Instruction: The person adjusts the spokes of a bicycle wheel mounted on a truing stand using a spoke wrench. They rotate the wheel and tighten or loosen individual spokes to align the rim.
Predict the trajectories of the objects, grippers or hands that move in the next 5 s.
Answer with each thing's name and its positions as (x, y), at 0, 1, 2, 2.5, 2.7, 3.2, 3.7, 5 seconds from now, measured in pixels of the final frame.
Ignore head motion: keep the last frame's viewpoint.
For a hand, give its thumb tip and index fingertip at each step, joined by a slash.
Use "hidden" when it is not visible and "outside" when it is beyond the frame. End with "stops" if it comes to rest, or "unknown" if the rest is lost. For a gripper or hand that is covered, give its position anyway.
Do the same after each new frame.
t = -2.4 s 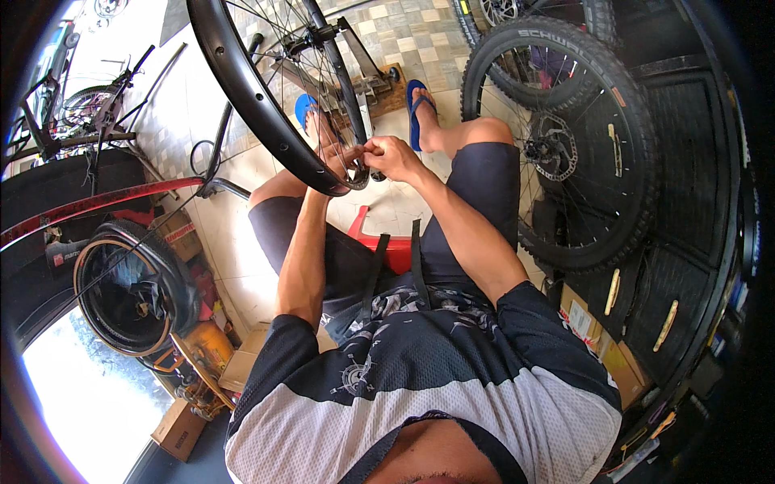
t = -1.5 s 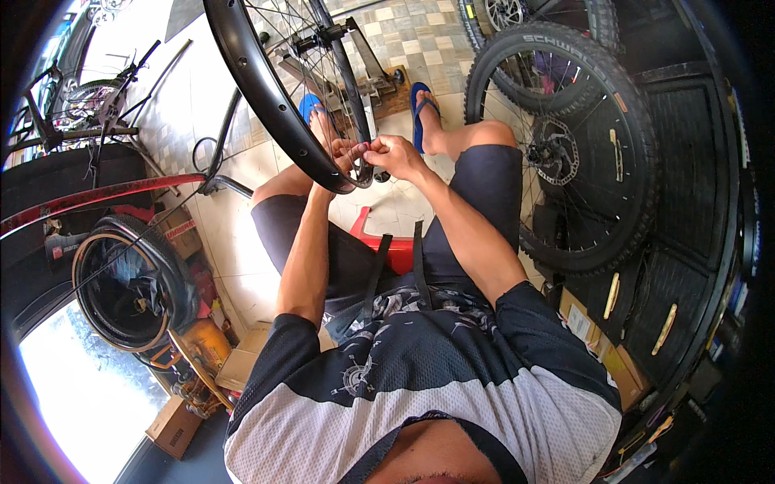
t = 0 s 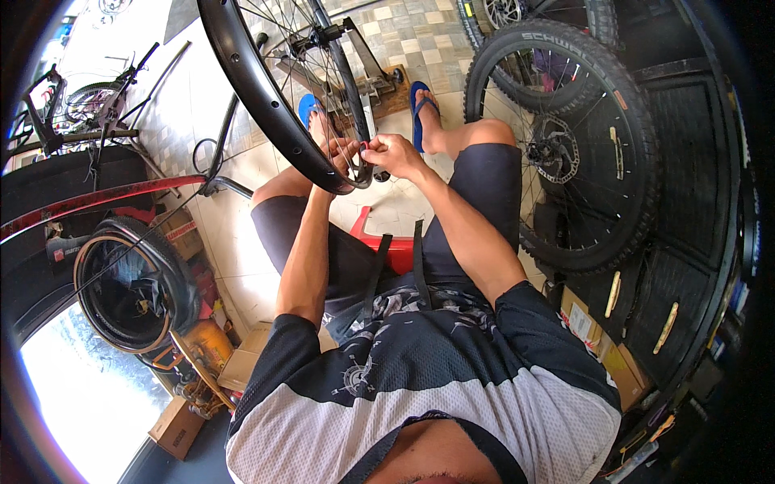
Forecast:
small red spoke wrench: (362, 146) (358, 151) (361, 150) (365, 141) (376, 127) (381, 126) stops
left hand: (355, 140)/(355, 145) (346, 137)/(346, 153) (362, 147)/(357, 156) (345, 135)/(349, 146) (338, 128)/(350, 129) (351, 124)/(359, 126) (334, 120)/(341, 119) (348, 123)/(353, 119)
right hand: (363, 155)/(370, 155) (363, 152)/(360, 153) (364, 159)/(367, 154) (367, 148)/(369, 145) (377, 134)/(381, 132) (384, 130)/(389, 130) stops

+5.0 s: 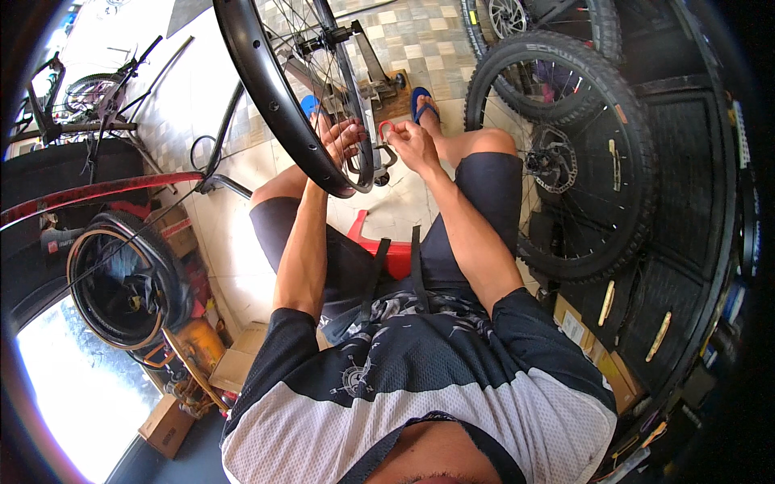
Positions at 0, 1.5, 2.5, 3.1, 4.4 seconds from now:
black bicycle wheel without tire: (292, 97) (335, 100) (326, 103) (348, 97) (321, 101)
small red spoke wrench: (385, 128) (402, 141) stops
left hand: (350, 126)/(355, 123) (306, 92)/(309, 93) (281, 90)/(304, 94) (331, 123)/(342, 137) (246, 90)/(279, 95)
right hand: (387, 133)/(392, 134) (399, 146)/(405, 147) stops

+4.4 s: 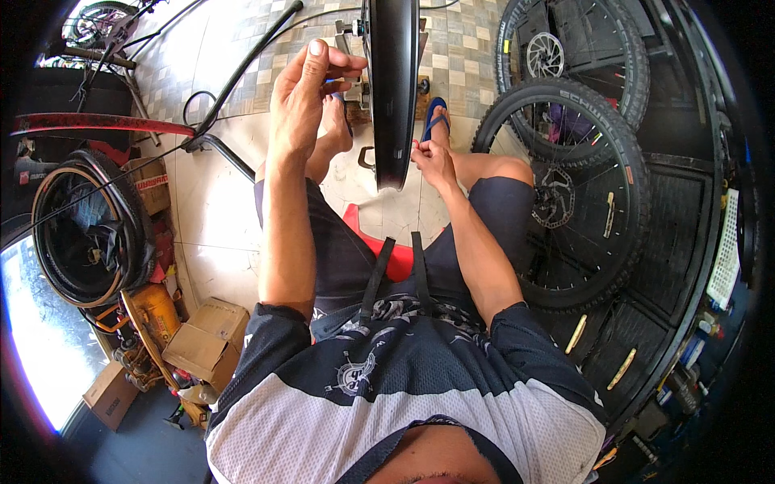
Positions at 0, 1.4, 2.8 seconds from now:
black bicycle wheel without tire: (394, 87) (316, 65) (315, 76)
small red spoke wrench: (415, 144) (406, 122) (381, 156)
left hand: (318, 47)/(347, 66) (362, 127)/(354, 126) (383, 149)/(373, 160)
right hand: (412, 151)/(416, 153) (407, 127)/(409, 128) (383, 164)/(385, 162)

